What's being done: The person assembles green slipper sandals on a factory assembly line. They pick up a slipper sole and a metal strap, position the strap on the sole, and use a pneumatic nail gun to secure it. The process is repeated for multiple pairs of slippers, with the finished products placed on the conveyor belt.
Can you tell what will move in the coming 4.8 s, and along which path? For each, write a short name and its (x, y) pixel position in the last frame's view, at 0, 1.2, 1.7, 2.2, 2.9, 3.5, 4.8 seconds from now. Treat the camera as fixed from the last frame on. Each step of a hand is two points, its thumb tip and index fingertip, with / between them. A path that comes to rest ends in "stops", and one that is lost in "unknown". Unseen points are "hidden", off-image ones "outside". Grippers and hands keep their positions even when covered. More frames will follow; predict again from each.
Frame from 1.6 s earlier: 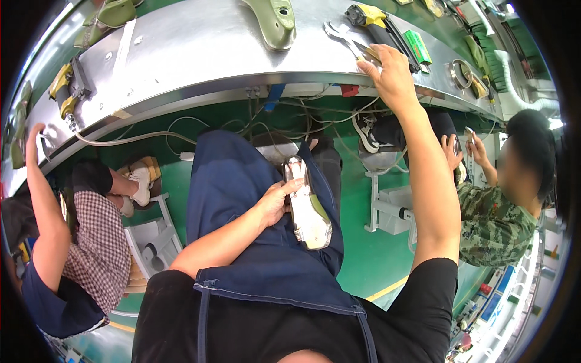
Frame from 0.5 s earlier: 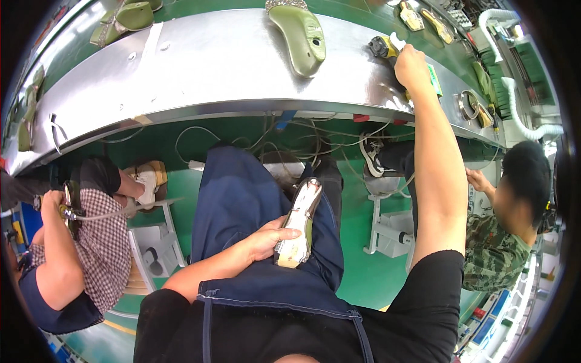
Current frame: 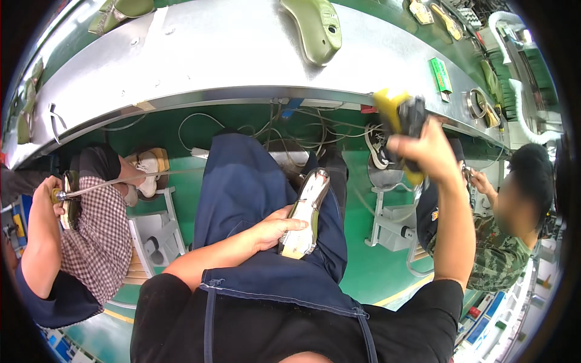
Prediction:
green shoe last with strapped sandal: (305, 214) (306, 207) (306, 209) (308, 205) (331, 195) (325, 196) (362, 206)
yellow and black pneumatic nail gun: (404, 132) (401, 134) (393, 51) (403, 58) stops
left hand: (306, 224)/(312, 209) (310, 218)/(315, 205) (319, 197)/(318, 195) (317, 211)/(316, 178) (322, 204)/(332, 136) (319, 207)/(329, 138) (328, 246)/(335, 238)
right hand: (393, 143)/(393, 123) (397, 149)/(393, 134) (379, 46)/(390, 41) (373, 71)/(378, 56) (326, 241)/(350, 232) (318, 241)/(341, 232) (334, 197)/(382, 163)

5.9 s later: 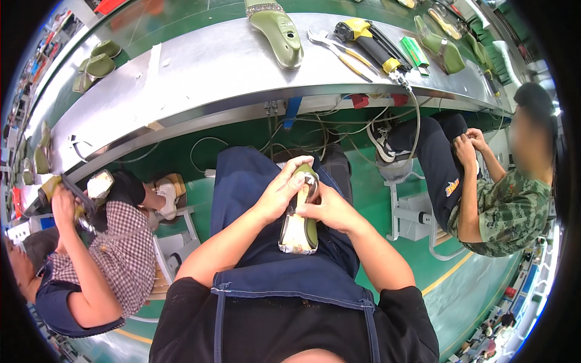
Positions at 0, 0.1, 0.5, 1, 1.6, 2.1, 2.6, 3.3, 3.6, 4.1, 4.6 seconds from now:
green shoe last with strapped sandal: (300, 211) (298, 210) (295, 215) (291, 211) (192, 53) (155, 64) stops
left hand: (303, 176)/(311, 160) (299, 173)/(308, 159) (300, 181)/(309, 168) (296, 209)/(285, 163) (187, 86)/(135, 19) (186, 104)/(174, 68) (294, 61)/(249, 28) (310, 1)/outside outside outside outside
right hand: (298, 204)/(299, 183) (310, 183)/(303, 187) (307, 181)/(304, 190) (291, 208)/(300, 172) (312, 167)/(315, 130) (323, 59)/(330, 37) (332, 45)/(335, 37) (343, 44)/(345, 37) (341, 46)/(343, 36) (341, 47)/(343, 36) (336, 48)/(339, 35)

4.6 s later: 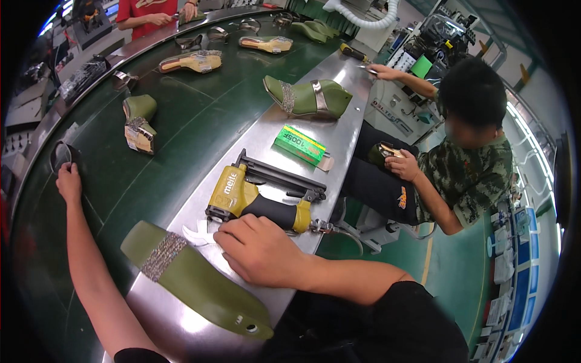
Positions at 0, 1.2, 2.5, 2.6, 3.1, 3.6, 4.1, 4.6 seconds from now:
green shoe last with glitter-band sandal: (192, 280) (192, 280) (192, 280) (192, 280) (192, 280) (274, 321) (339, 349) (334, 350)
metallic looped sandal strap: (63, 156) outside outside hidden outside outside (332, 350) (327, 350)
left hand: (73, 164)/(68, 163) (183, 324)/(197, 327) (160, 295)/(164, 280) (156, 301)/(158, 284) (188, 283)/(200, 265) (287, 336)/(266, 305) (354, 346)/(326, 338) (342, 345)/(327, 339)
right hand: (232, 254)/(221, 239) (269, 327)/(264, 325) outside outside (272, 325)/(268, 308) (307, 311)/(273, 293) (331, 334)/(321, 318) (321, 338)/(317, 326)

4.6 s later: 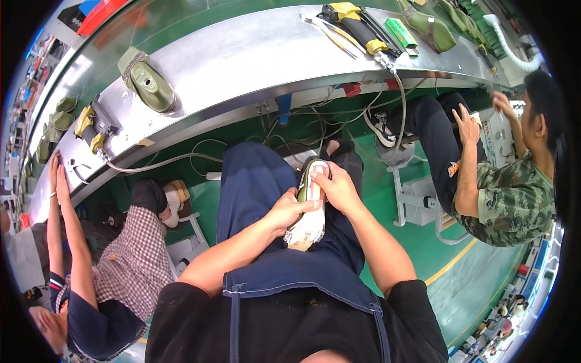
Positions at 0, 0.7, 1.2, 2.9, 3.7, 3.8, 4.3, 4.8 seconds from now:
metallic looped sandal strap: (310, 172) (312, 159) (313, 162) (315, 161) (314, 160) (315, 160) (313, 160) (310, 165)
left hand: (319, 201)/(312, 194) (306, 162)/(308, 153) (305, 168)/(306, 157) (308, 164)/(309, 155) (310, 162)/(308, 157) (310, 162)/(308, 157) (310, 161)/(308, 157) (311, 184)/(303, 175)
right hand: (313, 172)/(317, 172) (323, 161)/(320, 158) (323, 165)/(324, 159) (326, 168)/(323, 156) (324, 167)/(320, 158) (323, 165)/(320, 158) (320, 162)/(319, 158) (315, 174)/(317, 169)

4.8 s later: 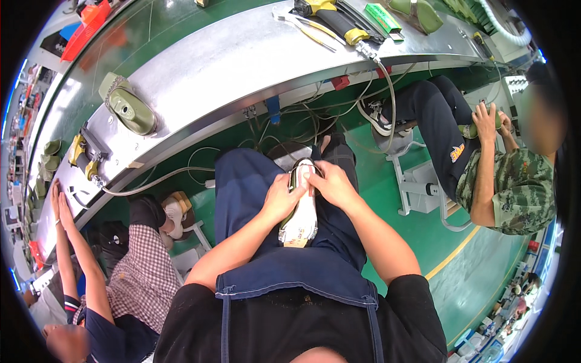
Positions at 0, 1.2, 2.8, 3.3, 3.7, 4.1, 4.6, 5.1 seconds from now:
yellow-handled lasting pliers: (310, 29) (310, 29) (337, 214) (345, 211) (341, 210) (335, 215) (333, 214) (337, 219)
metallic looped sandal strap: (303, 167) (302, 177) (308, 173) (311, 174) (310, 175) (312, 176) (311, 174) (310, 171)
left hand: (305, 186)/(298, 177) (311, 218)/(305, 207) (314, 218)/(304, 205) (314, 217)/(301, 204) (314, 217)/(302, 204) (315, 218)/(302, 204) (314, 216)/(302, 205) (317, 191)/(310, 204)
right hand: (308, 176)/(310, 171) (309, 208)/(322, 208) (347, 221)/(347, 209) (354, 221)/(353, 212) (352, 222)/(351, 214) (344, 220)/(347, 219) (342, 222)/(343, 217) (338, 219)/(341, 209)

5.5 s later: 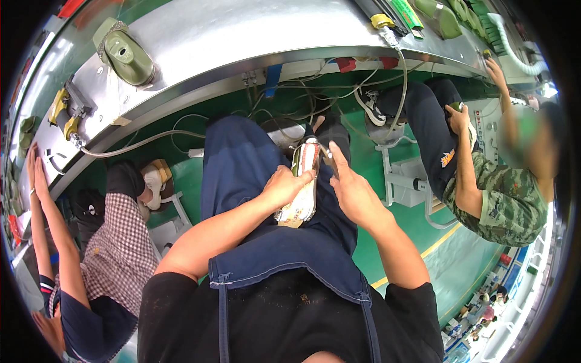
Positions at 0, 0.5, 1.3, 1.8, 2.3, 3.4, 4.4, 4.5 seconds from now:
yellow-handled lasting pliers: (333, 167) (323, 170) (328, 181) (328, 181) (329, 183) (329, 184) outside outside
left hand: (313, 172)/(293, 185) (314, 175)/(291, 180) (310, 187)/(294, 156) (308, 183)/(299, 157) (313, 133)/(329, 142) (307, 158)/(306, 143) (306, 171)/(294, 167) (306, 172)/(293, 168)
right hand: (338, 181)/(333, 151) (328, 184)/(322, 150) (336, 190)/(337, 185) (335, 191)/(340, 186) (342, 188)/(339, 183) (342, 187)/(342, 185) outside outside

